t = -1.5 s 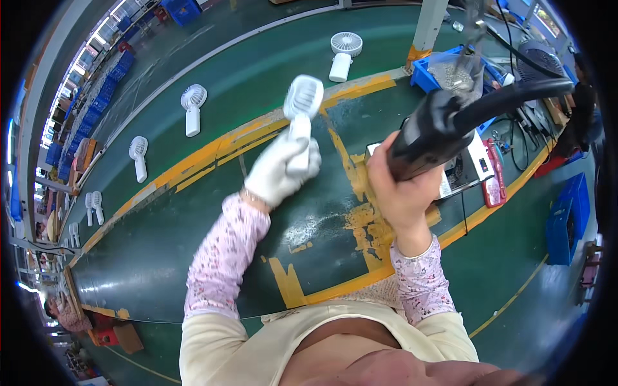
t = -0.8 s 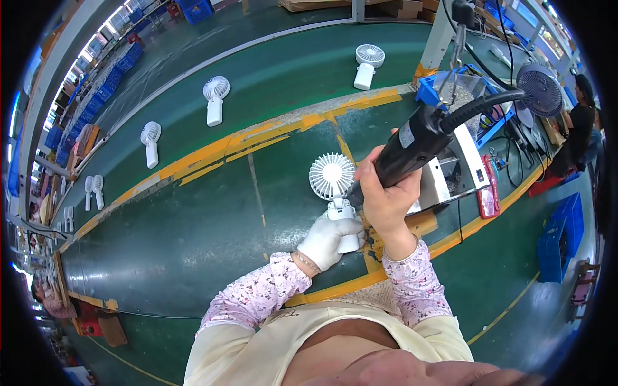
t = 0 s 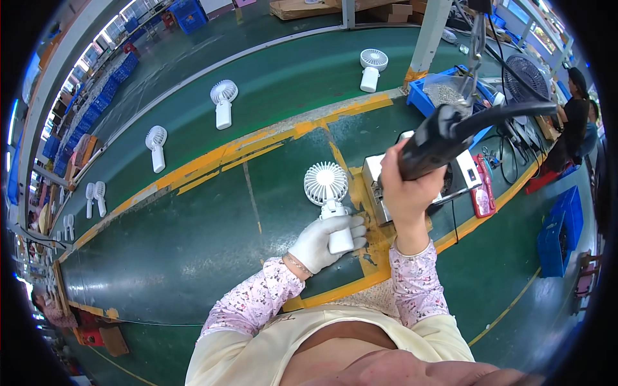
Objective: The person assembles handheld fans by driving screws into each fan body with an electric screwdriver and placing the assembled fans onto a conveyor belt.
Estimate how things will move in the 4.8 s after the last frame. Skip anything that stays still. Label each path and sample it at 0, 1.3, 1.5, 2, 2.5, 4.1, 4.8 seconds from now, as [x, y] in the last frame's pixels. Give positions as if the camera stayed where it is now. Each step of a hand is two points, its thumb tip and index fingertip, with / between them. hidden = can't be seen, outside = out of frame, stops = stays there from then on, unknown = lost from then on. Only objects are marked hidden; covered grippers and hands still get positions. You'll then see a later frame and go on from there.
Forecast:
black electric screwdriver: [432, 145] [407, 170] [383, 165] [386, 164] [400, 145] [383, 160] [395, 170]
white handheld fan: [330, 203] [314, 165] [375, 63] stops
white handheld fan: [224, 102] [224, 102] [224, 102] [275, 90] [327, 198] [327, 210] [310, 179]
left hand: [348, 217]/[353, 215] [341, 192]/[335, 187] [292, 110]/[280, 96] [268, 121]/[274, 109] [345, 228]/[345, 220] [358, 245]/[359, 232] [333, 199]/[331, 186]
right hand: [380, 154]/[408, 143] [366, 175]/[395, 141] [347, 180]/[367, 156] [344, 184]/[365, 160] [364, 161]/[385, 138] [346, 175]/[370, 144] [354, 177]/[383, 144]

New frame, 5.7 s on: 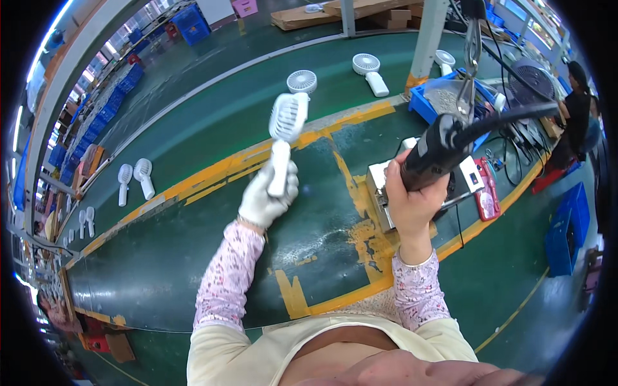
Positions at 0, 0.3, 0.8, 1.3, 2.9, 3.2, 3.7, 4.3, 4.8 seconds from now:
black electric screwdriver: [433, 154] [408, 149] [376, 173] [377, 161] [394, 177] [366, 172] [386, 169] [402, 159] [363, 174]
white handheld fan: [284, 138] [332, 213] [327, 218] [330, 221] [320, 193] [287, 97] stops
white handheld fan: [144, 178] [144, 178] [144, 178] [144, 178] [144, 178] [144, 178] [192, 139] [335, 216] [332, 219]
left hand: [268, 164]/[284, 155] [344, 241]/[345, 225] [353, 239]/[352, 230] [354, 241]/[354, 234] [344, 214]/[344, 200] [224, 144]/[222, 135] [210, 148]/[211, 135] [353, 243]/[351, 236] [357, 244]/[355, 231]
right hand: [390, 165]/[413, 150] [369, 166]/[390, 150] [342, 191]/[357, 171] [344, 191]/[357, 169] [382, 200]/[388, 160] [357, 196]/[355, 177] [366, 188]/[372, 167] [390, 183]/[386, 148] [343, 200]/[351, 172]

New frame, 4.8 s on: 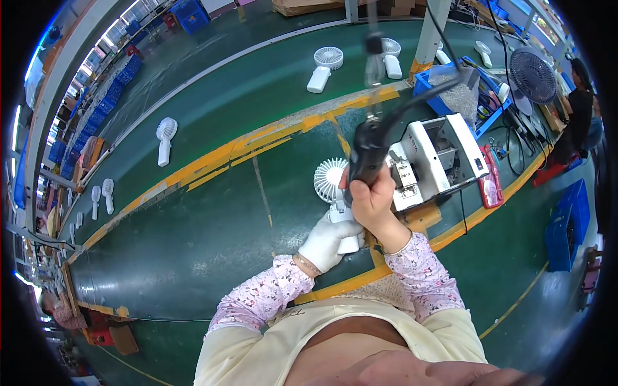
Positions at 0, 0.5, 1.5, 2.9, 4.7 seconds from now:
black electric screwdriver: [368, 156] [398, 156] [354, 163] [398, 143] [392, 152]
white handheld fan: [337, 202] [332, 200] [353, 210] [357, 203] [346, 60]
white handheld fan: [165, 140] [165, 140] [165, 140] [165, 140] [242, 99]
left hand: [361, 227]/[359, 215] [357, 225]/[354, 214] [351, 230]/[353, 219] [365, 225]/[369, 222] [245, 124]/[248, 108]
right hand: [348, 182]/[356, 154] [389, 182]/[387, 135] [328, 197]/[344, 149] [359, 160]/[377, 145] [354, 173]/[376, 153]

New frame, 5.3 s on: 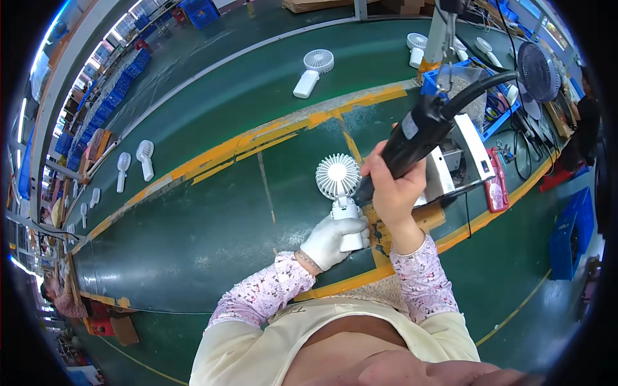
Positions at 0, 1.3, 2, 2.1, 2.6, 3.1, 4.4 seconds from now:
black electric screwdriver: [408, 145] [419, 129] [403, 152] [399, 154] [383, 158] [392, 154] [355, 160]
white handheld fan: [342, 198] [336, 203] [333, 204] [331, 204] [327, 204] [317, 144] [389, 38]
left hand: [362, 224]/[364, 220] [361, 220]/[365, 216] [369, 225]/[369, 221] [370, 234]/[371, 225] [370, 244]/[376, 232] [344, 180]/[333, 165] [340, 161]/[340, 152]
right hand: [373, 158]/[394, 127] [380, 146]/[402, 130] [368, 163]/[389, 132] [362, 170]/[384, 135] [346, 178]/[363, 146] [359, 178]/[375, 147] [333, 187]/[356, 150]

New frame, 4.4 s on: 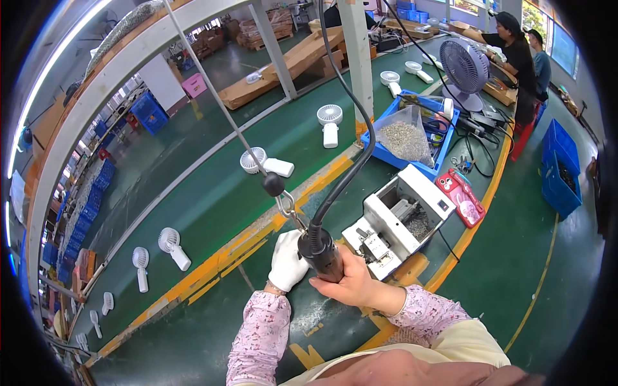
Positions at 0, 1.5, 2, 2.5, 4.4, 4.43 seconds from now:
black electric screwdriver: [321, 255] [316, 257] [308, 258] [305, 261] [342, 257] [341, 255]
left hand: [312, 251]/[310, 242] [313, 251]/[309, 245] [307, 250]/[303, 238] [305, 252]/[304, 237] [316, 240]/[314, 229] [316, 238]/[312, 228]
right hand: [310, 284]/[318, 246] [308, 287]/[317, 244] [306, 288]/[312, 247] [304, 289]/[309, 248] [342, 279]/[336, 237] [339, 279]/[334, 238]

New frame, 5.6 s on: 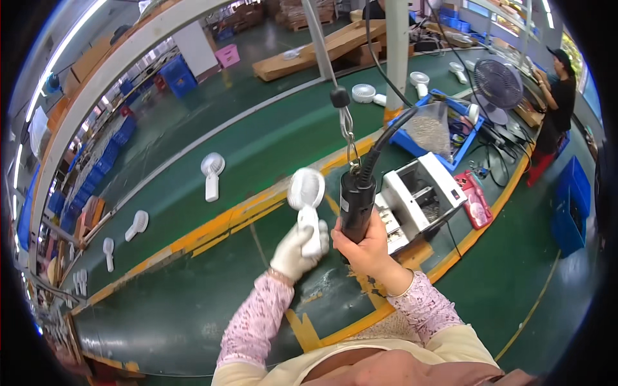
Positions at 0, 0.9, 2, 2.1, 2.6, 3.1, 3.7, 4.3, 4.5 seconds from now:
black electric screwdriver: [355, 206] [381, 190] [382, 201] [381, 205] [362, 208] [395, 176] [387, 186] [379, 195] [380, 195]
white handheld fan: [307, 207] [332, 244] [329, 249] [329, 250] [329, 254] [330, 255] [334, 253] [337, 252] [339, 251]
left hand: [310, 228]/[315, 217] [355, 266]/[358, 262] [359, 269]/[357, 263] [359, 270]/[358, 264] [358, 273]/[362, 266] [358, 265]/[359, 263] [369, 286]/[370, 271] [368, 271]/[370, 264] [369, 270]/[371, 264]
right hand: [336, 233]/[347, 211] [348, 216]/[363, 186] [352, 222]/[369, 190] [344, 228]/[360, 206] [333, 236]/[344, 213] [362, 199]/[378, 186] unknown

